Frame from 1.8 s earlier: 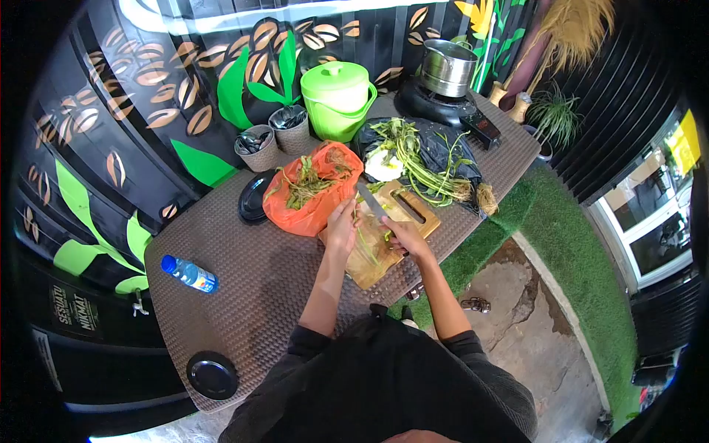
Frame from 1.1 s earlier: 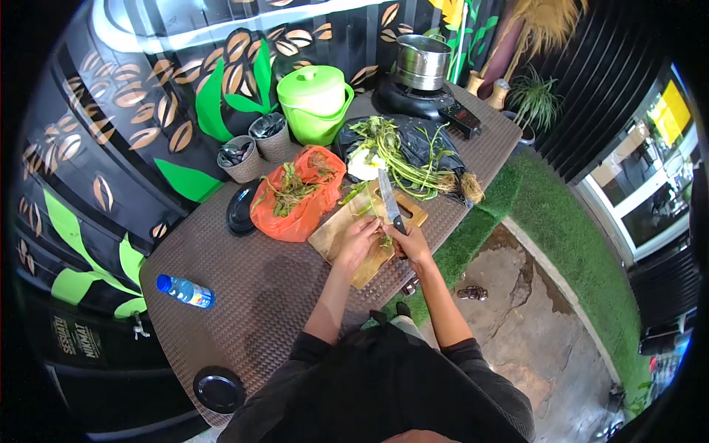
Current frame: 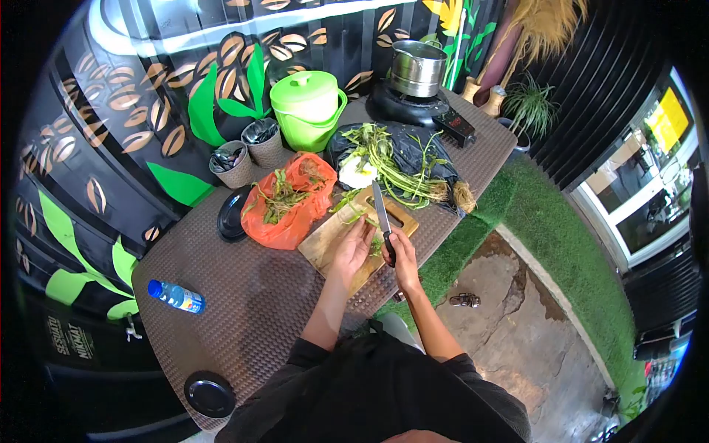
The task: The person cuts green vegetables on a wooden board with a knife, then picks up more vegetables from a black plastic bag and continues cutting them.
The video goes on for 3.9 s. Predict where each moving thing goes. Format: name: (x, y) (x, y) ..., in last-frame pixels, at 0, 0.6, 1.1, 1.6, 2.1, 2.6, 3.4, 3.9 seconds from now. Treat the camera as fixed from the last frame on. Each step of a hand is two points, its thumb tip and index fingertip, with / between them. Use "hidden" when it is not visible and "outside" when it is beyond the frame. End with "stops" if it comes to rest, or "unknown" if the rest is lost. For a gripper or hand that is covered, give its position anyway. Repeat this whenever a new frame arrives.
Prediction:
kitchen knife with black handle: (383, 223) (380, 204) (386, 217) (373, 230) (371, 220) (381, 213) (376, 221) (379, 222)
long green vegetable stem: (364, 217) (367, 214) (369, 225) (362, 234) (362, 226) (369, 217) (371, 226) (370, 228)
left hand: (360, 216)/(365, 213) (366, 215)/(370, 212) (360, 228)/(362, 221) (360, 234)/(364, 231) (356, 227)/(359, 223) (363, 220)/(366, 216) (360, 231)/(362, 227) (356, 234)/(357, 229)
right hand: (393, 232)/(385, 224) (396, 216)/(384, 209) (403, 219)/(390, 215) (390, 234)/(377, 229) (388, 222)/(377, 218) (393, 213)/(379, 211) (391, 220)/(376, 221) (394, 219)/(378, 219)

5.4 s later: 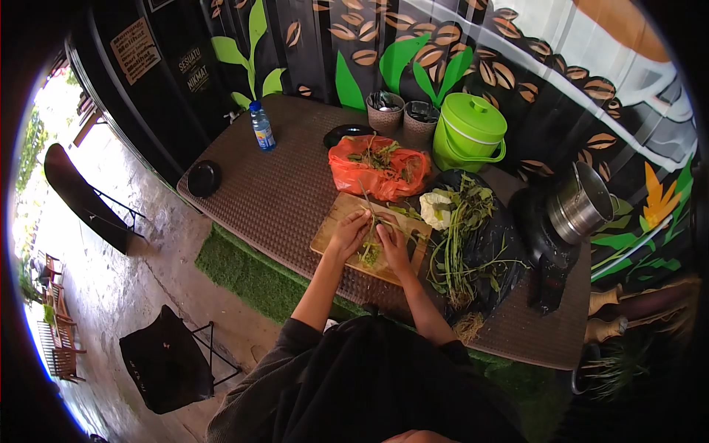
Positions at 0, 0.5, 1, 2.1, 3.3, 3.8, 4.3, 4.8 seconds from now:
kitchen knife with black handle: (373, 217) (371, 203) (367, 206) (366, 196) (364, 200) (416, 243) (403, 270) (403, 260)
long green vegetable stem: (379, 219) (373, 214) (370, 216) (368, 210) (342, 220) (359, 229) (348, 226) (342, 229)
left hand: (365, 208)/(369, 210) (358, 204)/(362, 202) (358, 204)/(363, 201) (361, 200)/(367, 201) (320, 205)/(321, 204) (350, 234)/(349, 222) (369, 227)/(370, 221) (380, 223)/(379, 221)
right hand: (381, 222)/(376, 214) (380, 219)/(372, 225) (373, 220)/(368, 208) (374, 211)/(370, 203) (379, 198)/(372, 209) (415, 256)/(410, 258) (403, 282)/(399, 280) (401, 274)/(396, 274)

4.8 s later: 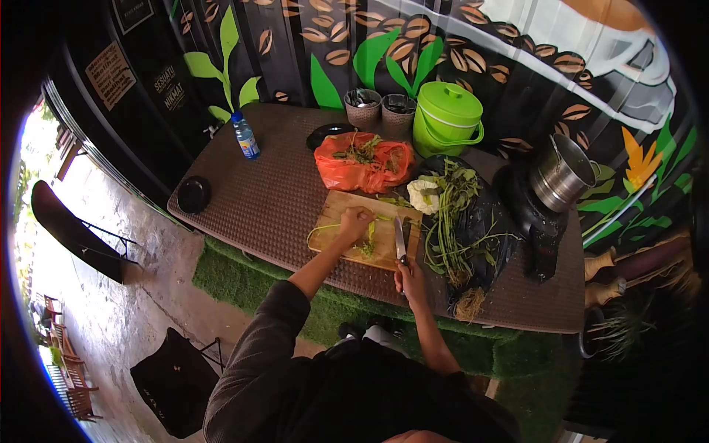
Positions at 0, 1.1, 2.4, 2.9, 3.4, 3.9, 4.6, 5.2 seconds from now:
kitchen knife with black handle: (400, 246) (376, 200) (365, 259) (377, 251) (375, 247) (373, 250) (371, 250) (368, 244)
short green vegetable stem: (381, 218) (365, 225) (339, 231) (360, 245) stops
left hand: (373, 214)/(372, 212) (365, 214)/(368, 215) (340, 219)/(340, 214) (360, 249)/(360, 244) (365, 250)/(366, 244) (364, 252)/(365, 246) (362, 251)/(359, 244) (362, 251)/(358, 245)
right hand: (400, 260)/(395, 260) (374, 216)/(377, 221) (375, 269)/(382, 274) (378, 261)/(386, 266) (378, 259)/(386, 259) (375, 261)/(384, 256) (370, 264)/(380, 258) (369, 260)/(379, 252)

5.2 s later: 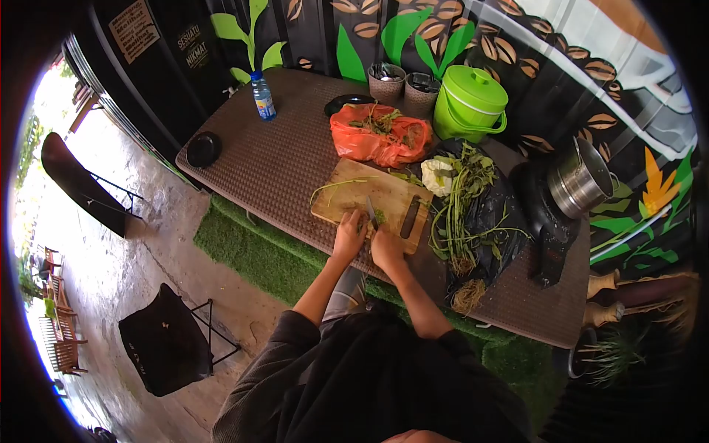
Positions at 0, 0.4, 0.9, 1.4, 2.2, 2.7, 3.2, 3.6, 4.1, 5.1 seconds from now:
kitchen knife with black handle: (372, 216) (371, 223) (368, 215) (364, 223) (362, 214) (360, 225) (358, 216) (357, 219) (354, 220) (373, 219)
short green vegetable stem: (367, 216) (367, 217) (364, 218) (361, 219) (358, 220) (356, 220) (355, 222) (353, 222) (351, 224) hidden
left hand: (365, 222)/(362, 215) (364, 221)/(362, 212) (361, 225)/(360, 216) (358, 223)/(357, 213) (356, 224)/(355, 214) (351, 221)/(350, 211) (353, 223)/(352, 214) (349, 218)/(349, 206) (349, 224)/(344, 209) (350, 199)/(356, 191)
right hand: (371, 232)/(383, 227) (370, 236)/(379, 234) (370, 231)/(378, 232) (364, 239)/(373, 237) (363, 231)/(372, 228) (360, 239)/(369, 241) (359, 232)/(368, 229) (354, 236)/(363, 233) (355, 234)/(365, 236) (376, 232)/(385, 235)

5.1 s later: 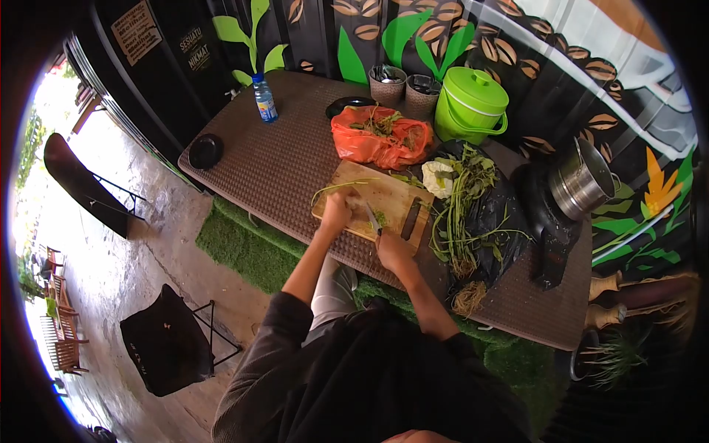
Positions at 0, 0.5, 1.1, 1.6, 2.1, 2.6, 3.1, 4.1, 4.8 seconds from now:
kitchen knife with black handle: (373, 220) (369, 224) (377, 224) (378, 221) (378, 221) (383, 226) (384, 222) (394, 225) (396, 230)
long green vegetable stem: (339, 185) (340, 184) (339, 205) (335, 214) stops
left hand: (351, 201)/(357, 192) (343, 182)/(349, 177) (356, 206)/(357, 199) (362, 222)/(361, 212) (360, 224)/(359, 215) (363, 215)/(357, 210) (368, 215)/(362, 211) (369, 210)/(363, 206) (367, 212)/(367, 198)
right hand: (376, 234)/(385, 237) (374, 237)/(383, 237) (377, 236)/(390, 230) (381, 233)/(389, 233) (380, 232)/(389, 235) (384, 233)/(392, 233) (386, 233)/(390, 239) (397, 230)/(402, 229) (396, 236)/(400, 241)

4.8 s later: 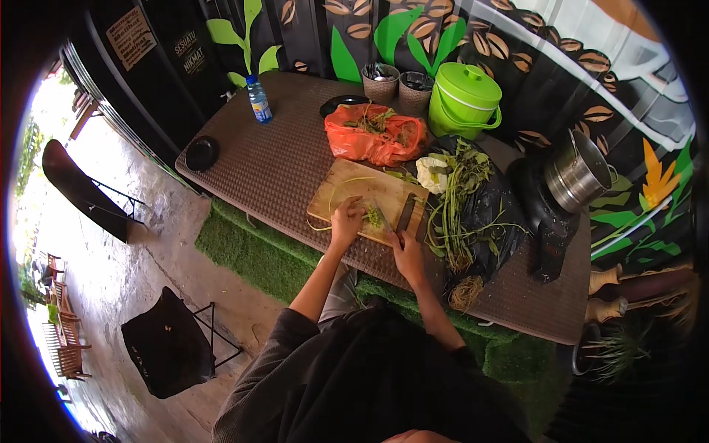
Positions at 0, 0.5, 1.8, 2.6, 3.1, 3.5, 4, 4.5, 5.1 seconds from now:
kitchen knife with black handle: (390, 226) (386, 229) (392, 234) (399, 187) (402, 207) (401, 214) (407, 213) (374, 230) (377, 222)
left hand: (361, 208)/(360, 194) (360, 201)/(358, 190) (362, 204)/(360, 192) (359, 177)/(358, 168) (362, 186)/(362, 181) (355, 215)/(354, 209) (347, 213)/(347, 211) (343, 214)/(341, 210) (359, 217)/(358, 211)
right hand: (390, 231)/(395, 237) (393, 235)/(392, 242) (390, 239)/(398, 241) (407, 199)/(406, 210) (414, 216)/(418, 226) (420, 216)/(420, 228) (420, 220)/(421, 230) (380, 243)/(385, 241) (381, 235)/(388, 226)

